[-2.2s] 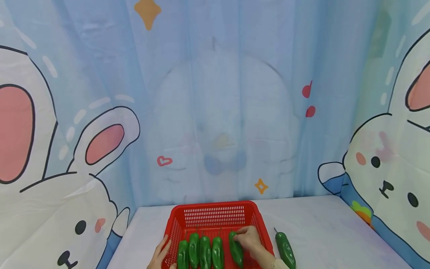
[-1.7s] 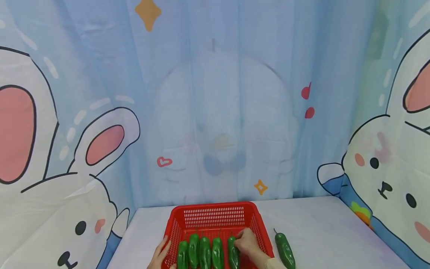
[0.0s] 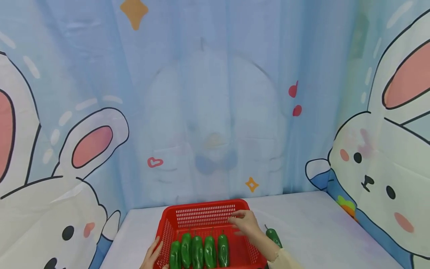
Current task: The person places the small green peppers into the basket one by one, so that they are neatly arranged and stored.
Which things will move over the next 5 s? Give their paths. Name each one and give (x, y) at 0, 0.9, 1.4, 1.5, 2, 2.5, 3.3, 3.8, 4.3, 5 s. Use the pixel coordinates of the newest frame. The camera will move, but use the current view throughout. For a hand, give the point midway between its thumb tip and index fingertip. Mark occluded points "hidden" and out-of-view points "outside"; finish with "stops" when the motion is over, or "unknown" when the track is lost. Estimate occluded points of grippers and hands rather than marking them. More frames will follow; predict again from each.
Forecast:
small green pepper: (274, 239) (274, 239) (274, 239) (274, 239) (274, 239) (277, 246) (276, 245) (276, 243) (272, 232) (260, 224)
right hand: (242, 214) (261, 211) (275, 213) (278, 215) (284, 220) (283, 228) (284, 230) (285, 226) (281, 216) (270, 206)

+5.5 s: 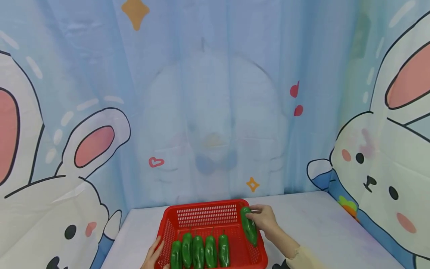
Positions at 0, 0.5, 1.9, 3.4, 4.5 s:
small green pepper: (249, 226) (243, 231) (237, 241) (235, 248) (234, 249)
right hand: (260, 209) (253, 214) (246, 222) (247, 233) (244, 226)

